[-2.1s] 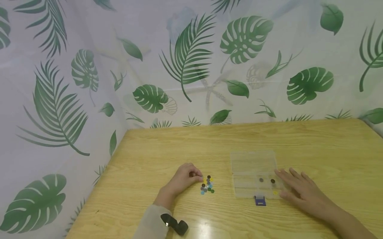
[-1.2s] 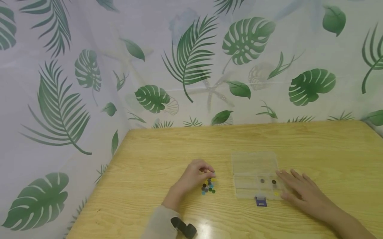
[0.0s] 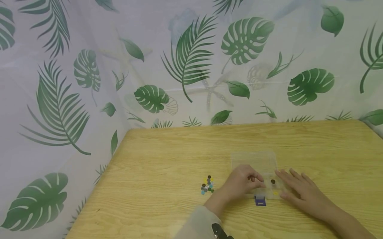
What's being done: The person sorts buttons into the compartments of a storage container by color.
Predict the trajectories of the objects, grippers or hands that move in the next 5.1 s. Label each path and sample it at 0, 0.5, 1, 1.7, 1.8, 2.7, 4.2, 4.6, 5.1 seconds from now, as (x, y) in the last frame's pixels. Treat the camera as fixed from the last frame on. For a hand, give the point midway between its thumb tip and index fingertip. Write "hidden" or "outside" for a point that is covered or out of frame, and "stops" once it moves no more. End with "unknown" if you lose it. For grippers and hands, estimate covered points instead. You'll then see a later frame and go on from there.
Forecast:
green button: (213, 191) (213, 191) (213, 191) (213, 191) (213, 191) (213, 192) (231, 183) (242, 180) (244, 182)
left hand: (263, 178) (264, 180) (251, 176) (221, 172) (218, 171) (219, 186) (233, 177) (242, 174) (246, 173)

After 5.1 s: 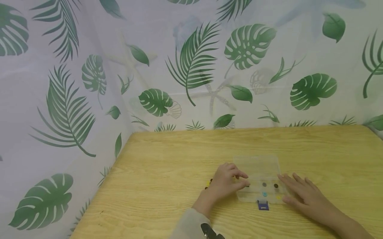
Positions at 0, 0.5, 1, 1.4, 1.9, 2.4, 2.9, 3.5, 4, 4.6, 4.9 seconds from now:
left hand: (249, 176) (240, 175) (222, 175) (213, 179) (212, 189) stops

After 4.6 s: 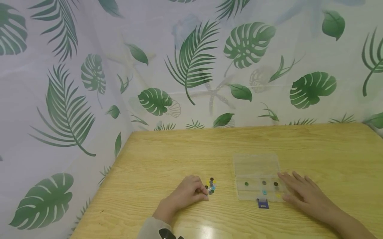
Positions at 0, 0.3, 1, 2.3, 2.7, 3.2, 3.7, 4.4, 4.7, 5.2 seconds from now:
light blue button: (208, 195) (209, 195) (223, 190) (266, 185) (264, 194) stops
left hand: (212, 191) (214, 190) (225, 184) (265, 180) (262, 179) (241, 175) (218, 173) (208, 180) (209, 183) (211, 184)

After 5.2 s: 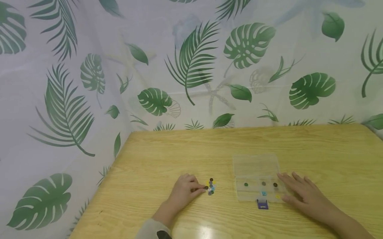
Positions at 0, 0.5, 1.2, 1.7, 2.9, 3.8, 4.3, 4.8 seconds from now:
blue button: (205, 189) (205, 188) (208, 183) (227, 181) (267, 178) (263, 189) stops
left hand: (210, 184) (209, 184) (213, 179) (229, 176) (266, 172) (244, 169) (223, 173) (207, 181)

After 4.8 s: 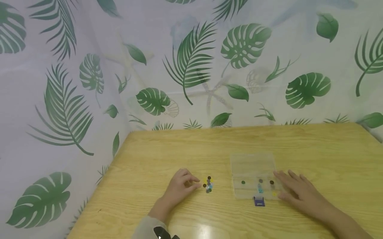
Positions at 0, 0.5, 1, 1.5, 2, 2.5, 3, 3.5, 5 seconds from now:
gray button: (208, 191) (208, 191) (209, 189) (208, 187) (210, 181) (234, 177) (259, 176) (266, 178) (265, 181)
left hand: (205, 180) (213, 187) (214, 185) (212, 183) (214, 177) (236, 173) (259, 172) (265, 172) (216, 171)

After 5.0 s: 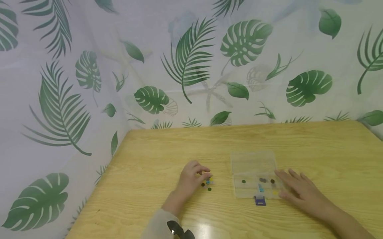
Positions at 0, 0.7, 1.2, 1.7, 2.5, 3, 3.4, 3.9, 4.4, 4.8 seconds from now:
light blue button: (208, 183) (209, 182) (210, 182) (210, 182) (221, 180) (241, 180) (260, 183) (266, 183) (265, 190) (265, 190)
left hand: (215, 170) (214, 178) (215, 179) (215, 178) (223, 175) (242, 175) (259, 178) (264, 179) (257, 177) (241, 175)

